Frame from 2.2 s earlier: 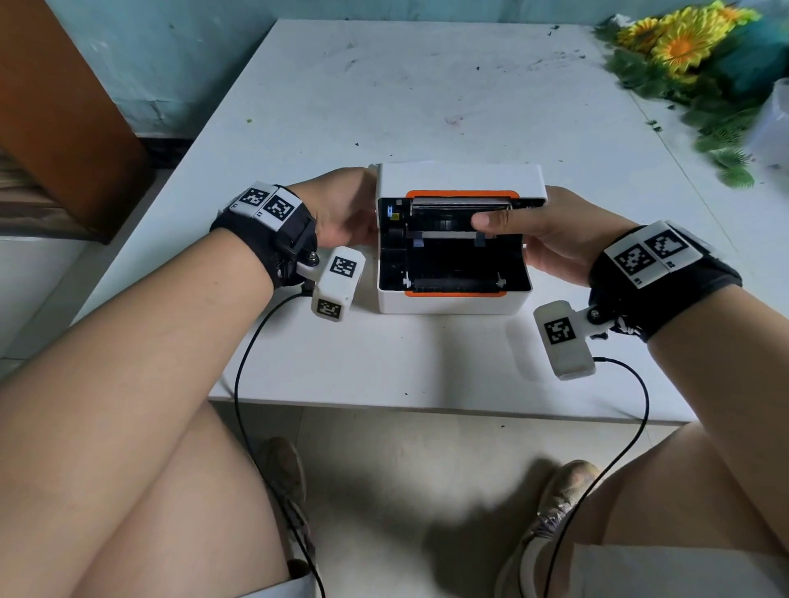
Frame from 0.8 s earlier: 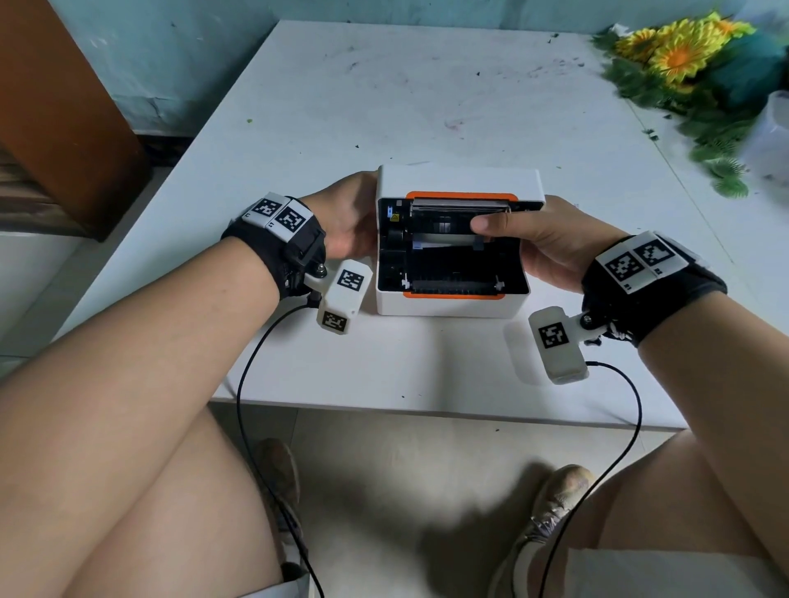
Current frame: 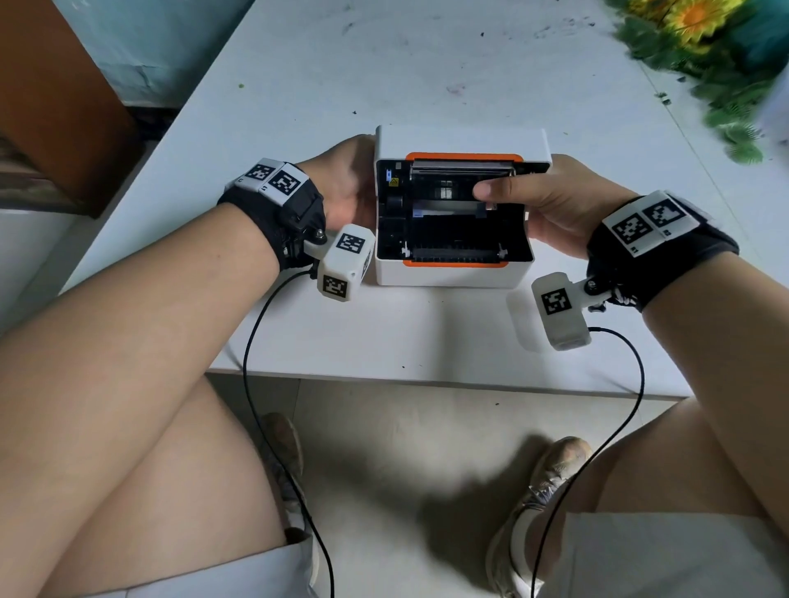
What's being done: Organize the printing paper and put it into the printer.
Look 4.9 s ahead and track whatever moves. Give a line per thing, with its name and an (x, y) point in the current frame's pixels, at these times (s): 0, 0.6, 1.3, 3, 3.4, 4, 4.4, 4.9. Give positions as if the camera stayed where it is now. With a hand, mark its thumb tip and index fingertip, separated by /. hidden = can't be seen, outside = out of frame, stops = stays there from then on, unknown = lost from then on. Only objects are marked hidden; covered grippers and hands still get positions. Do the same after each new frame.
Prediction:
right hand: (476, 195)/(466, 175) (475, 198)/(462, 176) (476, 197)/(458, 170) (476, 200)/(458, 175) (476, 199)/(457, 175) (468, 195)/(449, 177) (570, 116)/(474, 195) (497, 168)/(465, 177)

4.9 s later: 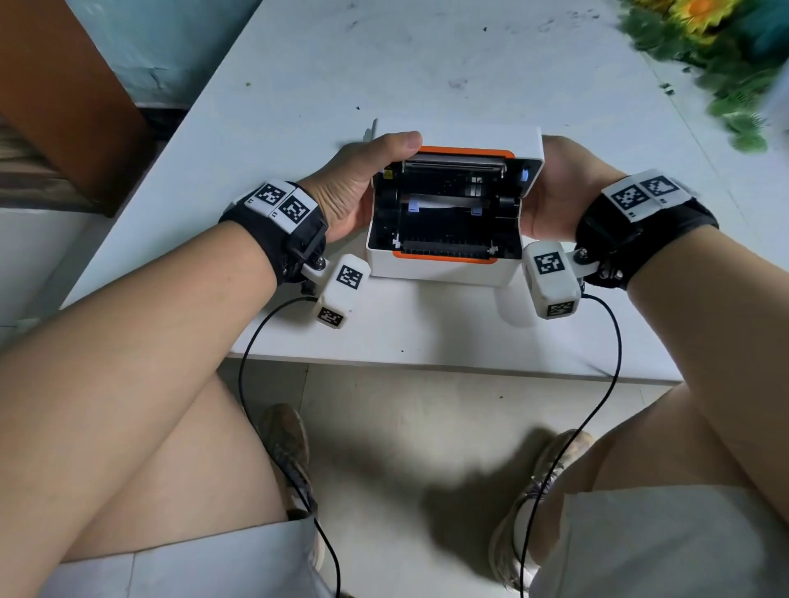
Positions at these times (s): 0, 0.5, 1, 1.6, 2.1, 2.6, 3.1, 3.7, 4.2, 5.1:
strip of white label paper: (444, 203) (444, 205) (442, 205) (439, 207) (440, 210) (441, 208) (441, 219) (441, 222) (440, 227) (440, 231)
right hand: (495, 158)/(465, 168) (496, 111)/(474, 167) (494, 135)/(466, 164) (492, 149)/(462, 162) (500, 154)/(465, 162) stops

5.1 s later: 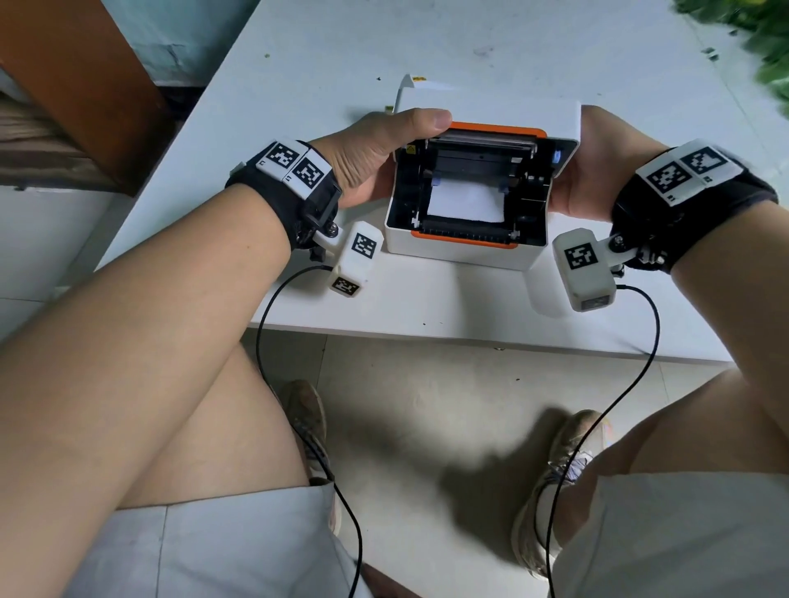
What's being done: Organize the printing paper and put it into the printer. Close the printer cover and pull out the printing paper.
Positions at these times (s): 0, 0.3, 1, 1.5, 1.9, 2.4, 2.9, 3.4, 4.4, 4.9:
white and orange label printer: (477, 184) (477, 184) (478, 184) (474, 200) (492, 189) (488, 191) (489, 192) (486, 184) (481, 158) (490, 139)
strip of white label paper: (467, 200) (468, 203) (468, 207) (457, 104) (457, 104) (457, 104) (457, 104) (457, 104) (467, 68) (467, 52)
left hand: (449, 126)/(457, 134) (448, 133)/(458, 136) (447, 133)/(461, 136) (430, 225)/(442, 150) (456, 221)/(446, 134) (462, 187)/(405, 166) (471, 206)/(452, 238) (464, 201)/(460, 217) (457, 187)/(452, 186) (467, 170)/(463, 178)
right hand: (529, 125)/(497, 128) (531, 123)/(497, 122) (529, 113)/(495, 120) (518, 146)/(515, 153) (557, 126)/(558, 135) (548, 206)/(558, 208) (515, 196)/(544, 131) (517, 201)/(539, 130) (530, 185)/(567, 134) (528, 150)/(527, 178)

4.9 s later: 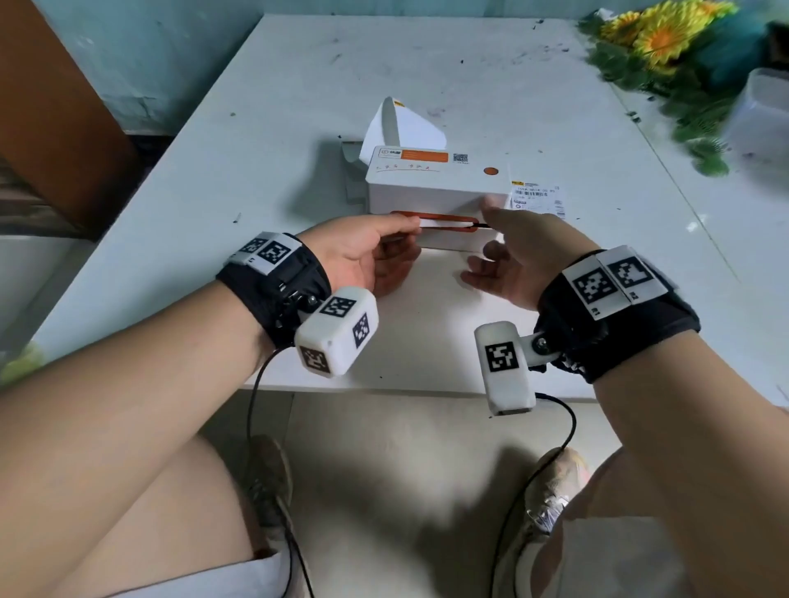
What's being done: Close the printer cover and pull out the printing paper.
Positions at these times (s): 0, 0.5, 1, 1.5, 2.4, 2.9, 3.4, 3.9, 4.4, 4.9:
strip of white label paper: (406, 128) (435, 210) (435, 217) (437, 224) (441, 240) (442, 249) (441, 259) stops
left hand: (419, 225)/(415, 233) (425, 216)/(419, 221) (427, 205)/(417, 224) (423, 220)/(405, 220) (424, 224)/(424, 224) (423, 237)/(424, 231) (423, 226)/(424, 224) stops
right hand: (473, 206)/(475, 232) (455, 194)/(447, 228) (449, 225)/(446, 228) (452, 230)/(452, 228) (449, 225)/(449, 227) (452, 231)/(450, 225) (451, 217)/(445, 224) (454, 232)/(453, 231) (452, 229)/(450, 234) (487, 184)/(500, 184)

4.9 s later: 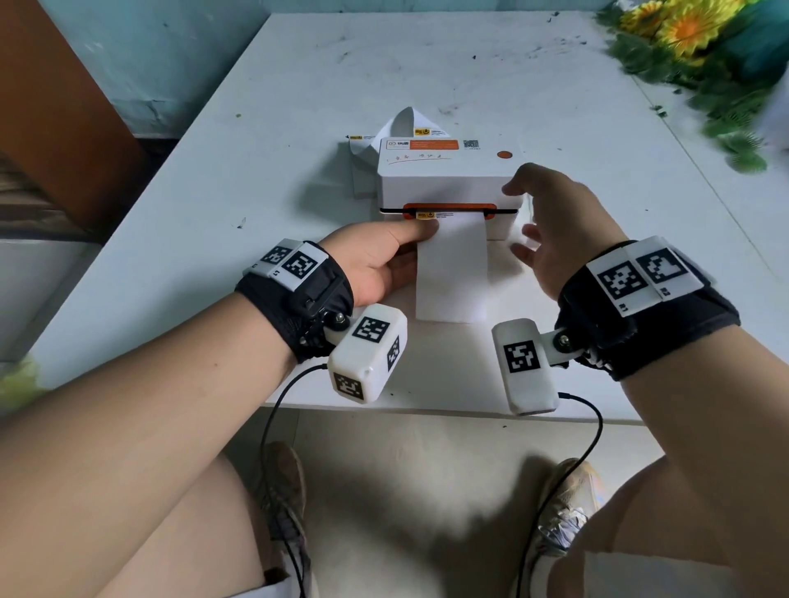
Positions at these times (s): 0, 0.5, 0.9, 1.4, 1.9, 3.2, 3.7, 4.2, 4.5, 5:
white and orange label printer: (450, 187) (451, 187) (450, 187) (452, 188) (451, 190) (382, 201) (392, 201) stops
strip of white label paper: (451, 266) (453, 269) (454, 268) (395, 286) stops
left hand: (436, 232)/(434, 227) (436, 239)/(439, 228) (436, 237)/(435, 225) (426, 197)/(416, 221) (399, 163)/(389, 194) (328, 174)/(320, 183) (357, 194)/(354, 189) (336, 179)/(330, 189) (345, 181)/(342, 195) (362, 186)/(339, 196)
right hand: (506, 185)/(519, 185) (506, 161)/(505, 170) (507, 167)/(505, 171) (507, 169)/(505, 171) (511, 177)/(505, 182) (450, 183)/(433, 188) (452, 180)/(446, 188) (466, 188)/(458, 186) (461, 185)/(452, 185) (460, 183)/(443, 168)

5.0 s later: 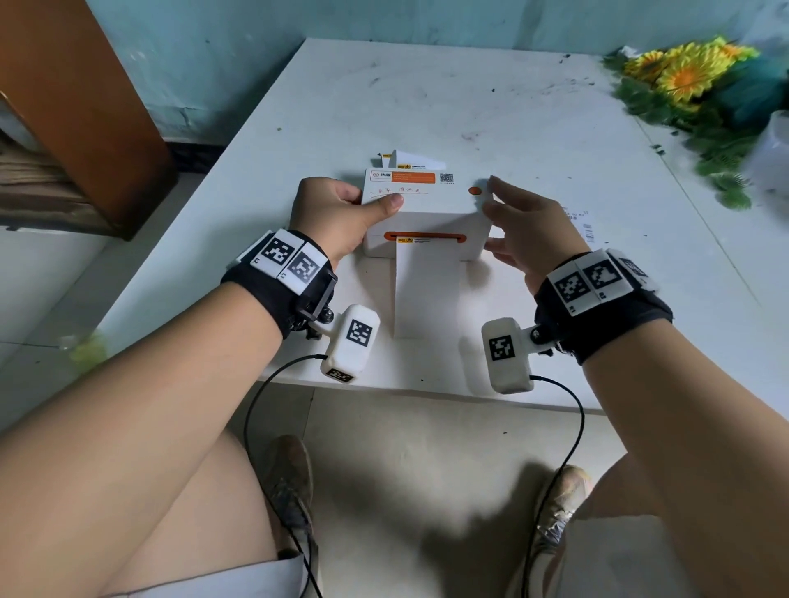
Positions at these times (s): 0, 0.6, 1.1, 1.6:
left hand: (404, 199)/(382, 206) (399, 203)/(370, 175) (405, 197)/(376, 184) (390, 187)/(382, 188)
right hand: (488, 201)/(473, 187) (495, 206)/(486, 223) (482, 200)/(474, 204) (476, 193)/(466, 216)

